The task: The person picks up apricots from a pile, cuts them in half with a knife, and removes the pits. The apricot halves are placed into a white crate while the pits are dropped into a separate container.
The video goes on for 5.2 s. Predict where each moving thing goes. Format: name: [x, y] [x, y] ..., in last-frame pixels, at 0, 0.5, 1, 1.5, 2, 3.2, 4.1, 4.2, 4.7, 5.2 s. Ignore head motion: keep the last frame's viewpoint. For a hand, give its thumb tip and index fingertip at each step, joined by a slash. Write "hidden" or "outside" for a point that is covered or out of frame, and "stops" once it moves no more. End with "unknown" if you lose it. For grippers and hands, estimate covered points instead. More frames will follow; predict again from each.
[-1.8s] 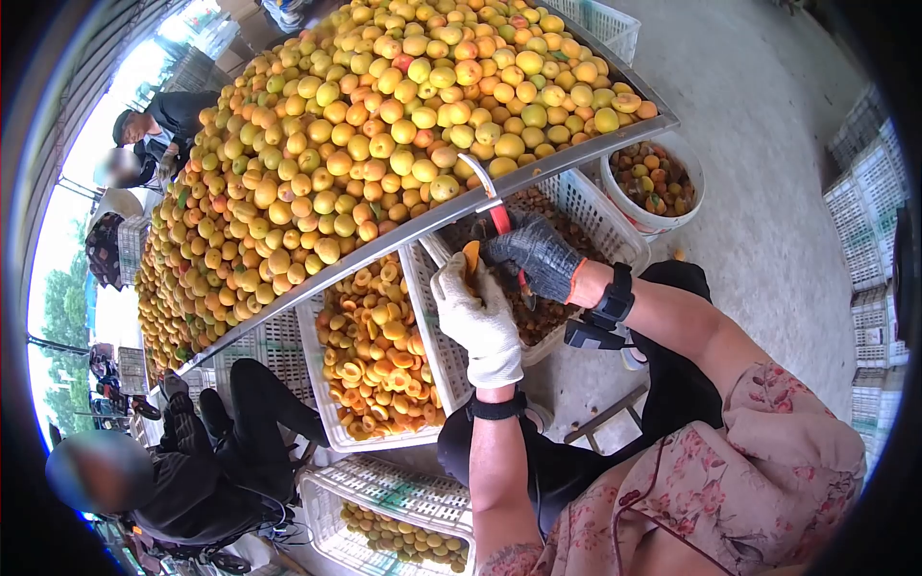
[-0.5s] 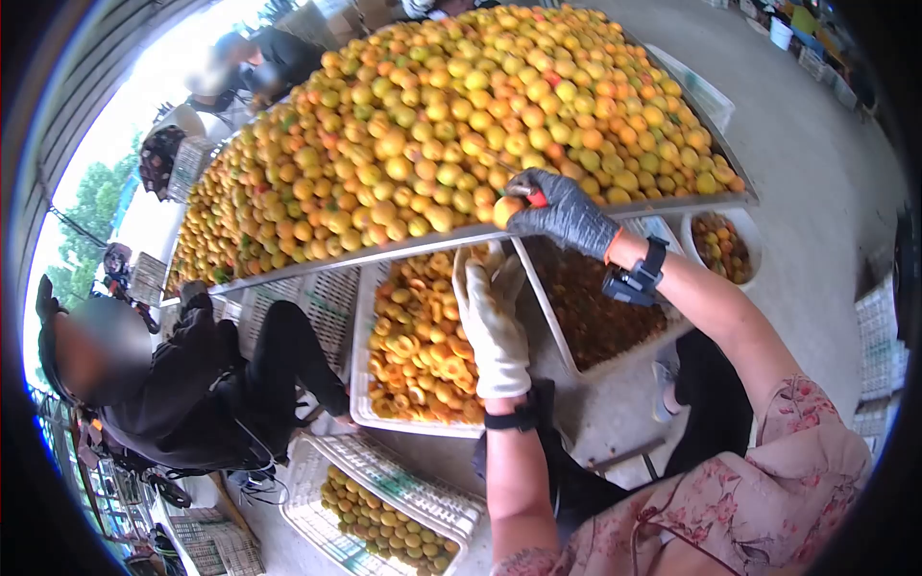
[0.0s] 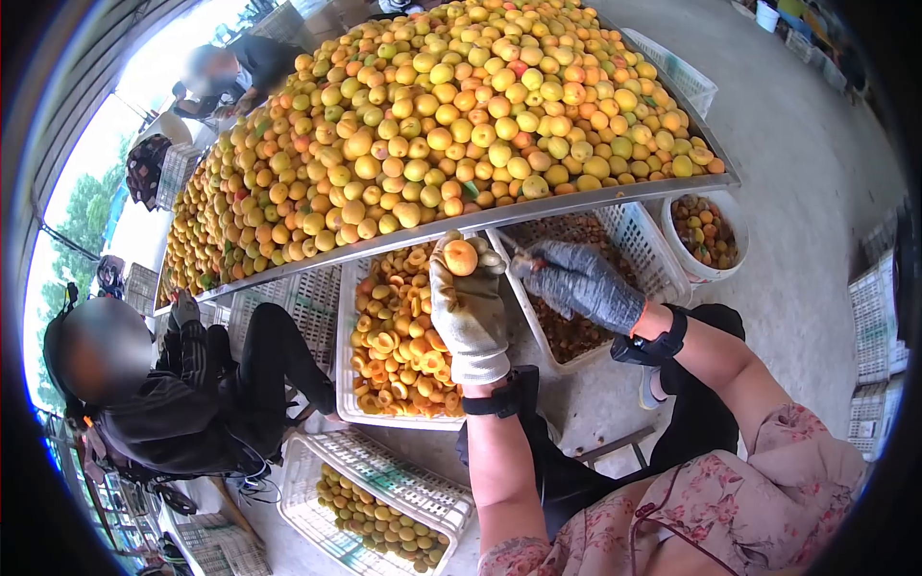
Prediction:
red-handled curved knife: [516, 253] [506, 274] [507, 270] [518, 250] [512, 257] [498, 280] [431, 254] [425, 273] [493, 146] [534, 152]
orange apricot: [460, 258] [467, 259] [478, 257] [489, 242] [481, 242] [430, 260] [453, 252] [456, 251] [472, 246] [508, 216]
left hand: [434, 267]/[460, 237] [441, 269]/[464, 239] [450, 265]/[480, 248] [494, 253]/[482, 225] [470, 244]/[492, 235] [413, 265]/[438, 240] [436, 285]/[449, 274] [437, 277]/[454, 261] [424, 275]/[469, 260] [481, 252]/[502, 243]
right hand: [527, 276]/[519, 266] [526, 290]/[518, 277] [518, 285]/[511, 289] [531, 266]/[524, 274] [523, 273]/[519, 271] [522, 292]/[523, 281] [445, 278]/[449, 248] [440, 284]/[441, 252] [489, 174]/[467, 198] [520, 178]/[509, 165]

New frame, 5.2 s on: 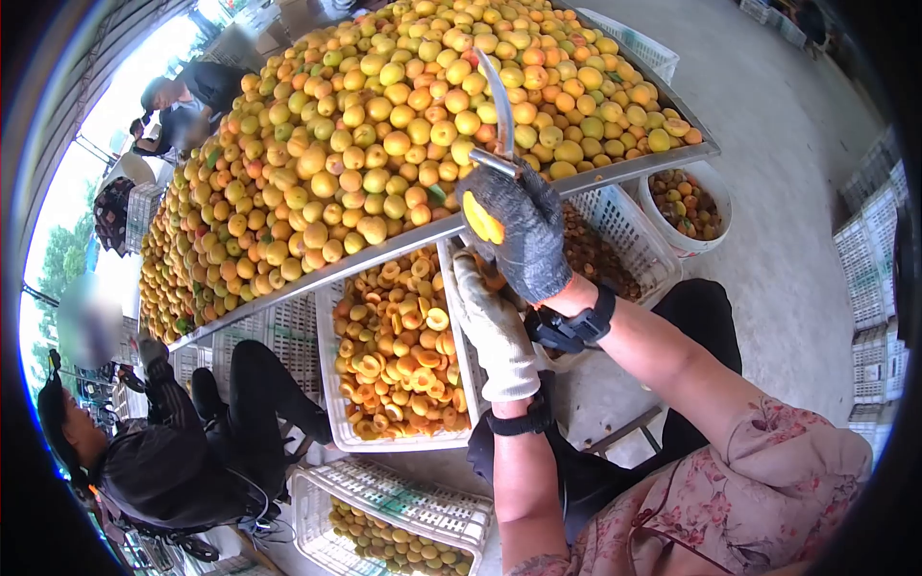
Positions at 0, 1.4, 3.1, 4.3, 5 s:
red-handled curved knife: [504, 144] [600, 142] [430, 245] [460, 265] [481, 256]
orange apricot: [483, 220] [592, 166] hidden hidden hidden
yellow-orange apricot: hidden hidden [420, 258] [427, 255] [459, 245]
left hand: [457, 264]/[479, 250] [567, 218]/[565, 216] [411, 270]/[408, 251] [417, 264]/[412, 239] [435, 246]/[455, 234]
right hand: [492, 176]/[477, 162] [597, 147]/[586, 165] [429, 275]/[421, 236] [477, 271]/[471, 286] [493, 259]/[488, 271]

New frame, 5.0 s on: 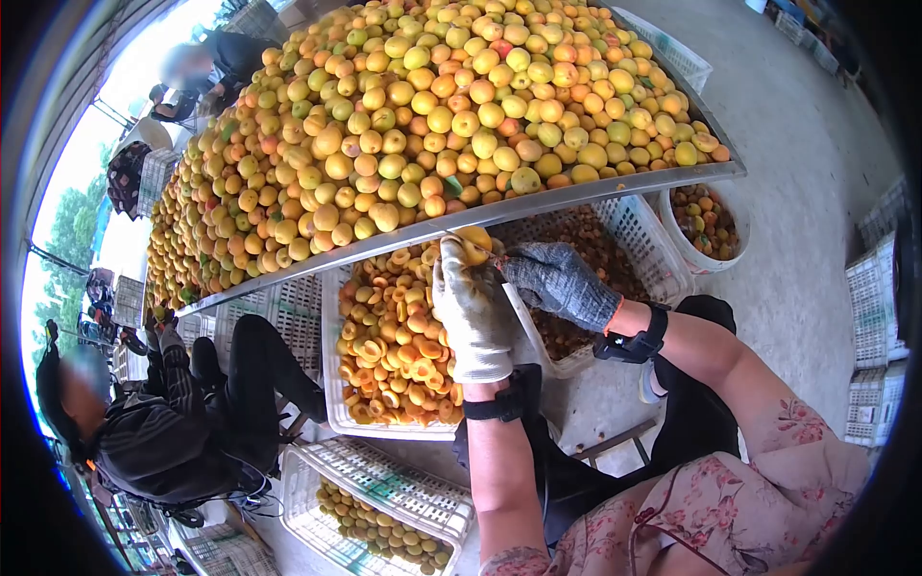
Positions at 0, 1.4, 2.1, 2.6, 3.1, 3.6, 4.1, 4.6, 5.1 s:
red-handled curved knife: [493, 259] [513, 202] [535, 171] [487, 215] [589, 144] [576, 165] [594, 157] [616, 135] [487, 302]
yellow-orange apricot: [471, 246] hidden [505, 254] [499, 275] [508, 286] [533, 278] [542, 281] [552, 271] hidden
left hand: [446, 245]/[468, 234] [504, 242]/[509, 239] [436, 267]/[481, 263] [495, 268]/[496, 260] [489, 268]/[505, 274] [494, 256]/[530, 238] [507, 250]/[527, 238] [520, 242]/[530, 240] [467, 259]/[489, 240]
right hand: [505, 264]/[499, 275] [516, 219]/[511, 225] [541, 190]/[527, 206] [491, 232]/[481, 239] [559, 169]/[555, 208] [537, 204]/[531, 188] [570, 166]/[569, 189] [592, 152]/[591, 174] [515, 282]/[511, 266]

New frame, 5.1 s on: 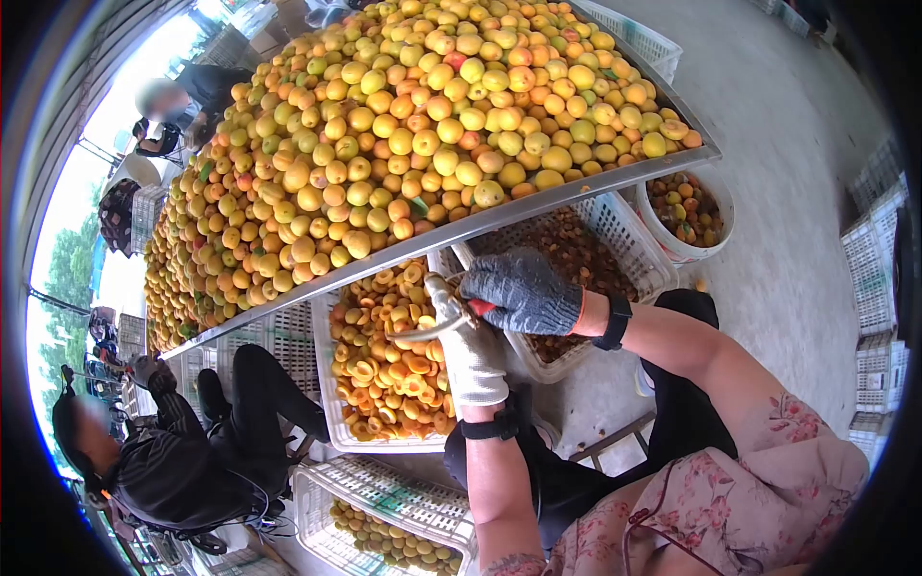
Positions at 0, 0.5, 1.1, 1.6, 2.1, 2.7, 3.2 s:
red-handled curved knife: [449, 324] [341, 169] [387, 234] [446, 272] [466, 255] [484, 268] [495, 254]
yellow apricot: hidden hidden [377, 246] [411, 254] [444, 250] [464, 255] [470, 239]
left hand: [427, 284]/[451, 260] [395, 304]/[377, 300] [367, 277]/[371, 253] [391, 272]/[404, 236] [429, 260]/[440, 236] [441, 253]/[466, 234] [463, 246]/[472, 234]
right hand: [476, 302]/[470, 287] [356, 189]/[364, 174] [384, 259]/[387, 232] [457, 281]/[455, 267] [483, 270]/[476, 278] [494, 275]/[493, 280] [505, 262]/[502, 271]

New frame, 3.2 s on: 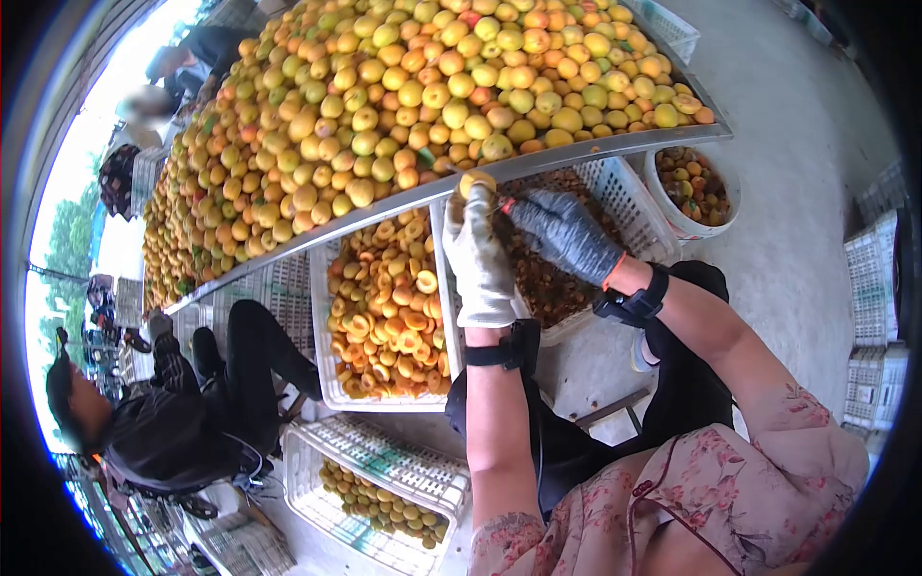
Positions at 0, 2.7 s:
red-handled curved knife: [501, 203] [558, 110]
yellow apricot: [477, 186] [541, 165]
left hand: [470, 191]/[479, 181] [498, 226]/[519, 229]
right hand: [511, 210]/[508, 221] [536, 142]/[526, 153]

